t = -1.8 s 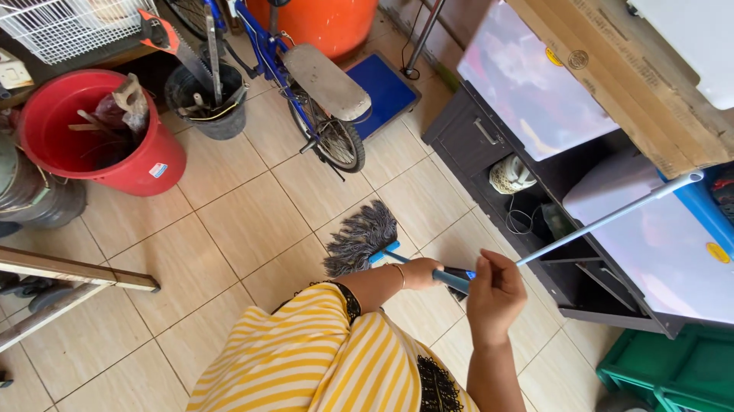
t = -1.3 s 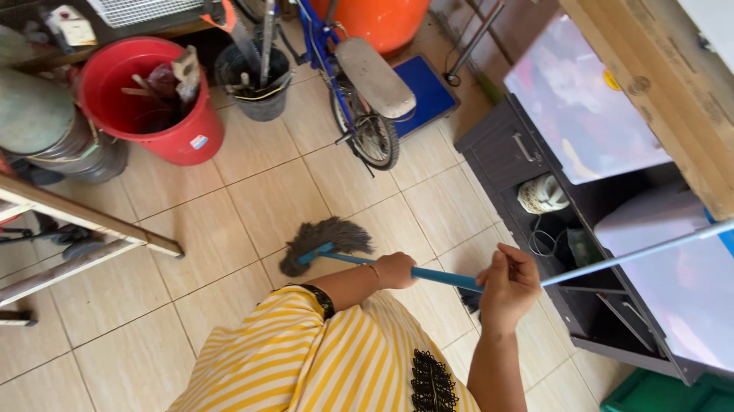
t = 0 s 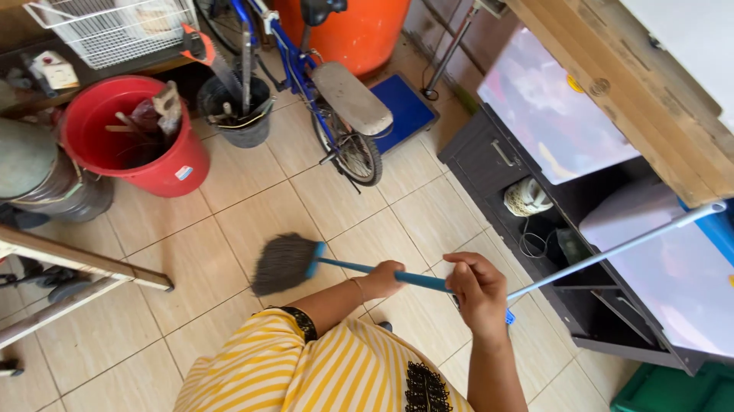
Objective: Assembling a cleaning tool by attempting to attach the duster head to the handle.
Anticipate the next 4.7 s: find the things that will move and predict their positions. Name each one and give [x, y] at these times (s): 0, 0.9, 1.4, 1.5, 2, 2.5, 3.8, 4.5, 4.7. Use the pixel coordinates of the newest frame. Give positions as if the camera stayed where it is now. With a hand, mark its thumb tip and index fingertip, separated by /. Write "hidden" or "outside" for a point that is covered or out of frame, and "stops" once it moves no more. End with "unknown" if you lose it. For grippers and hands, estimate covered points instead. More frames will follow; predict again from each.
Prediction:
blue-handled mop with gray string head: [353, 267] [342, 262] [213, 280] [201, 282] [268, 276] [408, 275] [200, 296] [348, 272] [395, 266]
left hand: [407, 280]/[401, 283] [403, 277]/[398, 279] [276, 274]/[274, 278] [266, 276]/[264, 279] [330, 275]/[328, 277] [445, 297]/[441, 298] [266, 288]/[267, 290] [402, 282]/[393, 284] [428, 286]/[425, 288]
right hand: [459, 263]/[447, 258] [450, 241]/[446, 235] [286, 244]/[280, 243] [274, 252]/[268, 253] [362, 254]/[358, 252] [473, 278]/[467, 272] [278, 262]/[269, 257] [463, 260]/[450, 254] [471, 278]/[466, 269]

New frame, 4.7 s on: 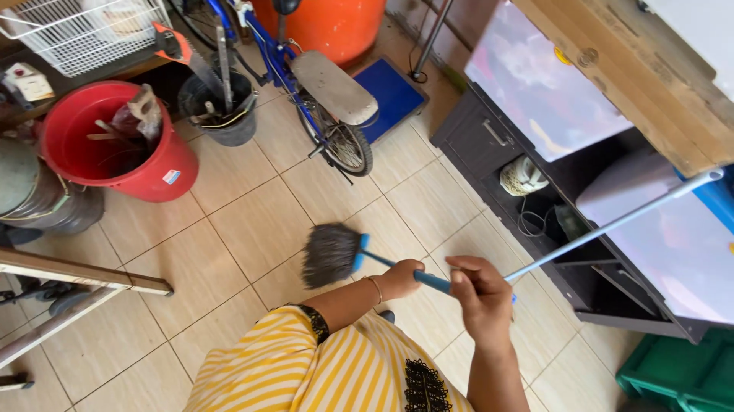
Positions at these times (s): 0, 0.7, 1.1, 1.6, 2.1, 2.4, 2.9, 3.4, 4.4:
blue-handled mop with gray string head: [382, 260] [319, 279] [206, 302] [205, 304] [344, 275] [392, 266] [334, 280] [202, 296] [347, 275]
left hand: [421, 277]/[418, 279] [390, 289]/[385, 288] [285, 286]/[281, 290] [270, 294]/[270, 296] [400, 281]/[394, 285] [428, 282]/[422, 282] [398, 286]/[392, 287] [274, 284]/[273, 286] [401, 285]/[396, 287]
right hand: [454, 270]/[448, 260] [434, 255]/[429, 249] [293, 252]/[286, 249] [285, 275]/[280, 276] [431, 269]/[426, 262] [452, 264]/[448, 258] [437, 255]/[432, 251] [284, 253]/[279, 252] [435, 272]/[431, 265]

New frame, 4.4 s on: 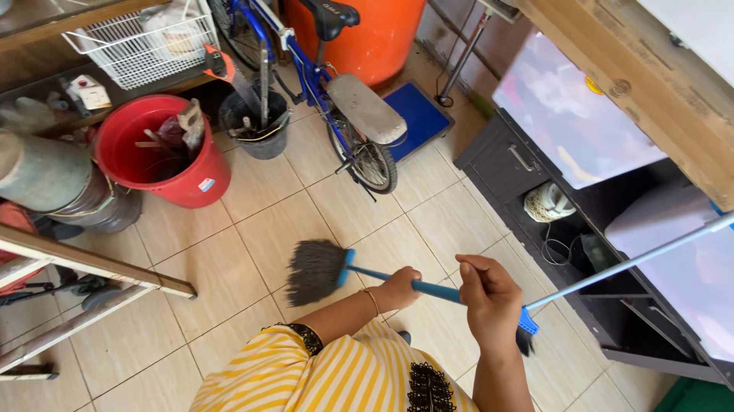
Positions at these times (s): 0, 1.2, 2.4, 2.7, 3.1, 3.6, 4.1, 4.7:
blue-handled mop with gray string head: [372, 272] [252, 288] [373, 271] [408, 268] [356, 276] [222, 290] [218, 297] [387, 268]
left hand: [421, 289]/[416, 291] [329, 280]/[327, 284] [420, 287]/[415, 290] [441, 288]/[438, 290] [412, 291]/[407, 294] [289, 282]/[291, 284] [284, 291]/[283, 292] [428, 286]/[421, 289]
right hand: [464, 266]/[460, 260] [350, 226]/[345, 225] [464, 268]/[458, 262] [478, 266]/[476, 261] [456, 258]/[451, 254] [307, 240]/[303, 238] [300, 261]/[297, 263] [455, 266]/[452, 259]

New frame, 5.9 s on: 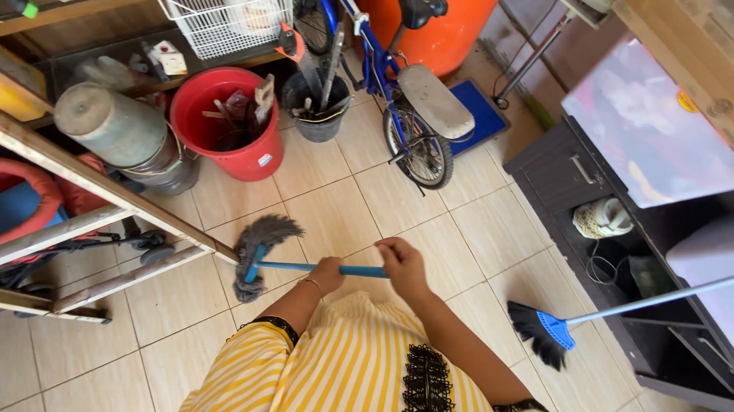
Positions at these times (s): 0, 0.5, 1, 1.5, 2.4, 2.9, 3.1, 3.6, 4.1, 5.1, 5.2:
blue-handled mop with gray string head: [296, 267] [314, 273] [479, 254] [507, 255] [282, 255] [324, 261] [383, 257] [514, 252] [465, 258] [313, 263] [327, 263]
left hand: [343, 271]/[344, 272] [363, 278]/[359, 280] [514, 277]/[496, 278] [524, 287]/[522, 287] [332, 258]/[328, 261] [368, 271]/[364, 272] [424, 266]/[417, 268] [524, 279]/[520, 280] [500, 283]/[496, 283] [355, 270]/[352, 270] [367, 273]/[363, 271]
right hand: [381, 247]/[376, 247] [410, 261]/[405, 261] [597, 264]/[592, 258] [610, 273]/[606, 267] [359, 240]/[354, 239] [418, 253]/[412, 253] [491, 248]/[485, 244] [580, 256]/[579, 250] [603, 257]/[602, 250] [399, 250]/[391, 258] [416, 253]/[408, 264]

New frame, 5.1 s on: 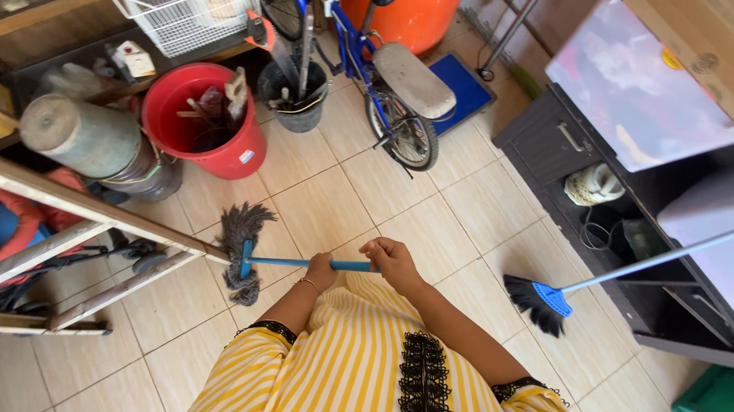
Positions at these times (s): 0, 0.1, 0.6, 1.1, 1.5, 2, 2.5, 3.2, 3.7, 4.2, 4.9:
blue-handled mop with gray string head: [289, 262] [303, 261] [452, 235] [491, 225] [405, 246] [287, 263] [334, 256] [490, 233] [412, 254] [307, 270] [409, 245]
left hand: [337, 264]/[334, 264] [349, 266]/[345, 265] [479, 253]/[472, 253] [508, 262]/[495, 260] [453, 261]/[448, 265] [338, 261]/[335, 265] [385, 263]/[378, 261] [504, 260]/[501, 260] [459, 269]/[452, 266] [352, 264]/[346, 266] [444, 257]/[439, 260]
right hand: [367, 243]/[362, 251] [385, 244]/[379, 256] [547, 242]/[546, 242] [549, 244]/[554, 251] [524, 229]/[525, 234] [361, 245]/[361, 249] [433, 247]/[431, 251] [594, 251]/[584, 252] [561, 246]/[548, 244] [401, 241]/[392, 241] [514, 240]/[518, 228]

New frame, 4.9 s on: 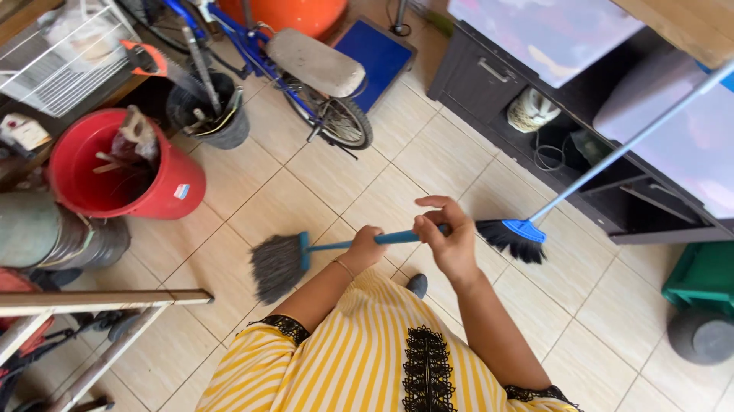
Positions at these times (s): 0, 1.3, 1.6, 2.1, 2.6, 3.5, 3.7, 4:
blue-handled mop with gray string head: [335, 246] [299, 245] [245, 268] [289, 251] [427, 203] [317, 238] [269, 249] [245, 265]
left hand: [387, 241]/[383, 245] [361, 241]/[353, 241] [301, 258]/[295, 258] [340, 245]/[338, 245] [459, 230]/[456, 227] [378, 237]/[374, 238] [327, 239]/[325, 244] [303, 253]/[296, 260]
right hand: [418, 218]/[420, 204] [399, 196]/[392, 196] [321, 229]/[313, 232] [376, 214]/[367, 215] [501, 207]/[495, 201] [422, 198]/[416, 196] [344, 221]/[338, 221] [317, 249]/[310, 248]

